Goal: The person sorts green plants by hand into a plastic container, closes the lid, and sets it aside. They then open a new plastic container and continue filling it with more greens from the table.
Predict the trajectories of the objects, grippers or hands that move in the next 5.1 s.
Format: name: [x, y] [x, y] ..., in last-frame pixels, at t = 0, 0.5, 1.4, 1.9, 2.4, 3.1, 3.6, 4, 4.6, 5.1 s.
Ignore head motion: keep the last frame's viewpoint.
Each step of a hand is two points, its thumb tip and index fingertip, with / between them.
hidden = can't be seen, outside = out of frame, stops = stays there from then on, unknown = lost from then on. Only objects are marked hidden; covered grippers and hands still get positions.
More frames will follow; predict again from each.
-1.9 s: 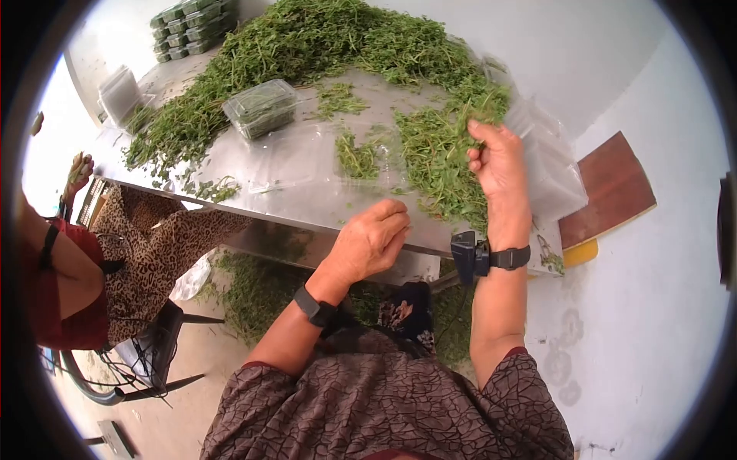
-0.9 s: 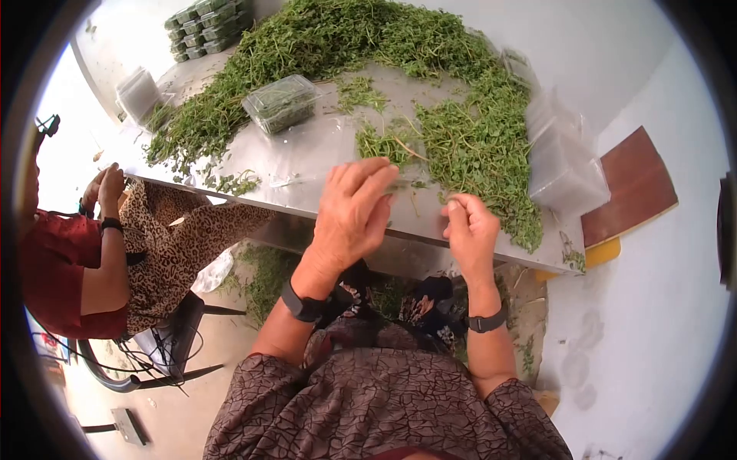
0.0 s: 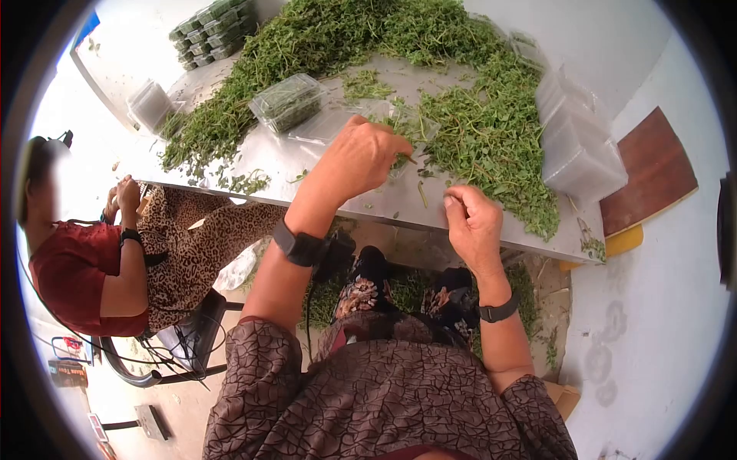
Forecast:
green sprig with long pale stem: [404, 156] [340, 87] [434, 213] [486, 266] [440, 209] [398, 162] [399, 161] [401, 147] [323, 146] [364, 230]
left hand: [390, 154]/[404, 150] [328, 88]/[339, 83] [411, 203]/[419, 200] [469, 247]/[481, 246] [433, 230]/[442, 217] [384, 192]/[391, 168] [387, 192]/[390, 171] [401, 151]/[409, 126] [339, 137]/[351, 123] [349, 198]/[371, 221]
right hand: [450, 200]/[449, 195] [449, 201]/[448, 195] [440, 242]/[434, 228] [562, 221]/[555, 213] [497, 105]/[492, 91] [424, 143]/[426, 134] [428, 143]/[432, 144] [420, 144]/[421, 139] [408, 158]/[404, 119] [397, 230]/[391, 225]

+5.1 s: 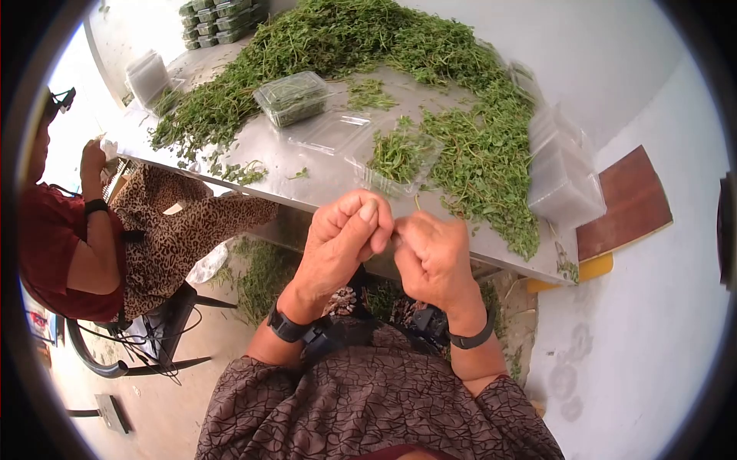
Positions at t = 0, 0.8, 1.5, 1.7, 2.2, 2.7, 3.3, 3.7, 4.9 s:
small thin green sprig: hidden hidden hidden hidden hidden hidden [470, 150] [480, 134] [492, 216]
left hand: [368, 201]/[385, 225] [378, 164]/[380, 137] [384, 195]/[394, 173] [385, 193]/[389, 167] [387, 193]/[389, 167] [387, 195]/[389, 170] [388, 194]/[388, 167] [388, 195]/[388, 167] [396, 191]/[392, 170]
right hand: [402, 237]/[398, 231] [452, 143]/[456, 123] [483, 148]/[484, 152] [470, 139]/[476, 138] [484, 149]/[480, 140] [487, 173]/[485, 168] [465, 161]/[474, 148] [478, 139]/[476, 135] [496, 211]/[488, 212]

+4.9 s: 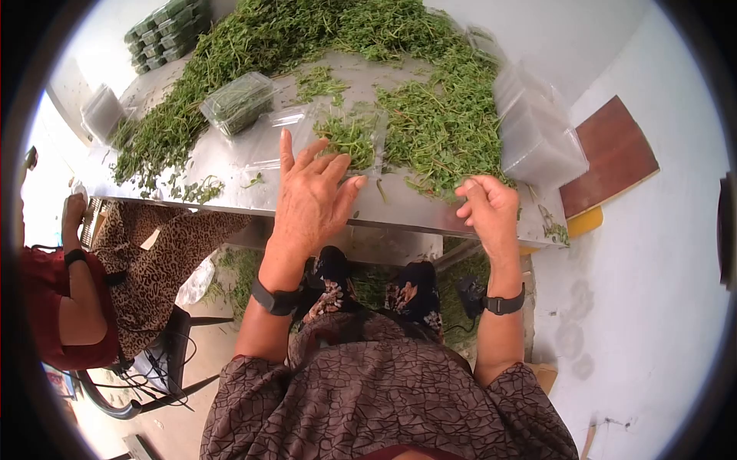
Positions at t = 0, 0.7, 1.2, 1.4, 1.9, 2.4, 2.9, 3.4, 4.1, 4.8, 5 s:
left hand: [354, 180]/[345, 159] [340, 186]/[340, 167] [356, 183]/[347, 160] [359, 182]/[341, 172] [360, 182]/[340, 171] [360, 183]/[342, 159] [357, 182]/[341, 158] [355, 183]/[342, 164] [352, 183]/[341, 156] stops

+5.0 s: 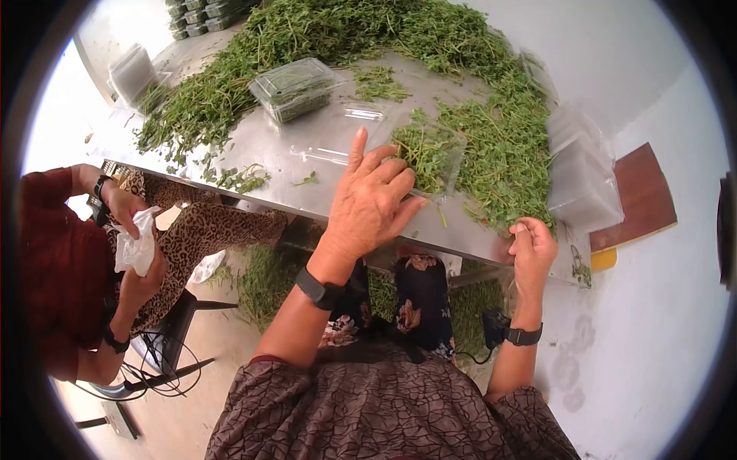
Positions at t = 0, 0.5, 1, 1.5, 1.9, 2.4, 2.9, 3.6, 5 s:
left hand: [413, 199]/[409, 180] [417, 200]/[412, 180] [414, 202]/[414, 173] [417, 204]/[415, 174] [417, 201]/[411, 176] [415, 202]/[407, 184] [419, 204]/[404, 190] [422, 203]/[408, 179] [429, 202]/[406, 137]
right hand: [519, 225]/[515, 221] [518, 226]/[514, 222] [514, 229]/[511, 223] [481, 189]/[472, 164] [432, 175]/[428, 161] [446, 160]/[445, 155] [421, 139]/[416, 121] [419, 159]/[413, 148] [625, 104]/[643, 72]

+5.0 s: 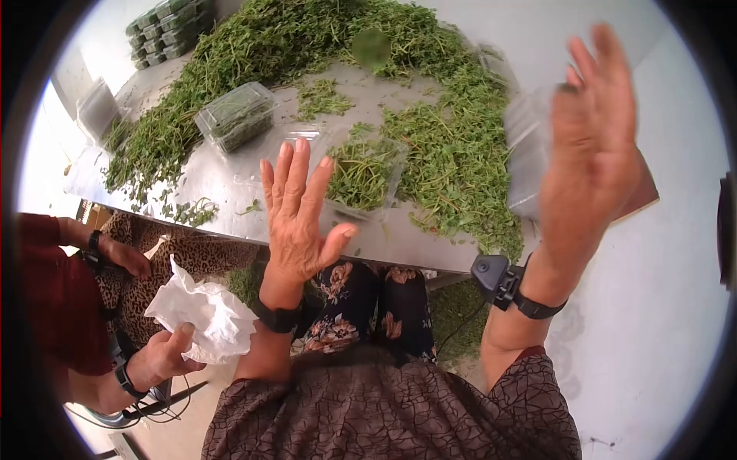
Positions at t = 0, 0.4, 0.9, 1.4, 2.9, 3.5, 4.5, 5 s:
leafy green sprig: hidden hidden hidden hidden hidden [456, 160] [466, 153] [476, 162]
left hand: [359, 222]/[329, 158] [358, 218]/[353, 187] [356, 220]/[348, 194] [358, 217]/[348, 193] [365, 218]/[335, 207] [363, 218]/[339, 203] [361, 219]/[338, 204] [370, 224]/[360, 186]
right hand: [561, 84]/[587, 40] [449, 182]/[436, 155] [479, 142]/[481, 145] [449, 122]/[453, 121] [465, 147]/[464, 143] [459, 178]/[469, 164] [468, 163]/[478, 167] [475, 156]/[484, 174]

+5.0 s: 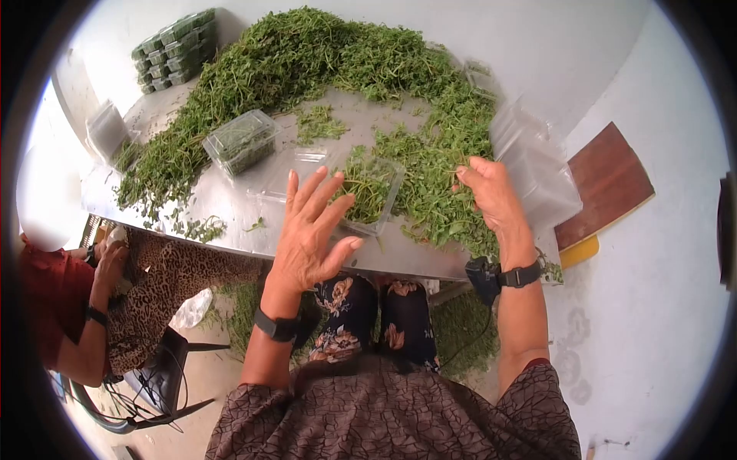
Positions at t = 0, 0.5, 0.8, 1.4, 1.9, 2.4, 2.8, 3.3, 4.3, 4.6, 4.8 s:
leafy green sprig: [459, 174] [406, 188] [395, 176] [376, 157] [376, 155] [364, 148] [362, 151] [337, 125] hidden hidden hidden
left hand: [362, 235]/[352, 201] [389, 204]/[424, 155] [378, 179]/[409, 143] [363, 166]/[367, 156] [357, 161]/[366, 153] [358, 152]/[359, 142] [358, 156]/[355, 154] [338, 132]/[345, 114] [358, 215]/[351, 206] [377, 208]/[364, 199] [379, 213]/[363, 202]
right hand: [458, 169]/[468, 185] [404, 177]/[393, 185] [400, 171]/[398, 184] [390, 167]/[394, 169] [385, 164]/[389, 168] [383, 152]/[381, 174] [380, 159]/[393, 171] [387, 140]/[371, 152] [439, 216]/[426, 222] [433, 223]/[425, 230] [434, 226]/[424, 233]

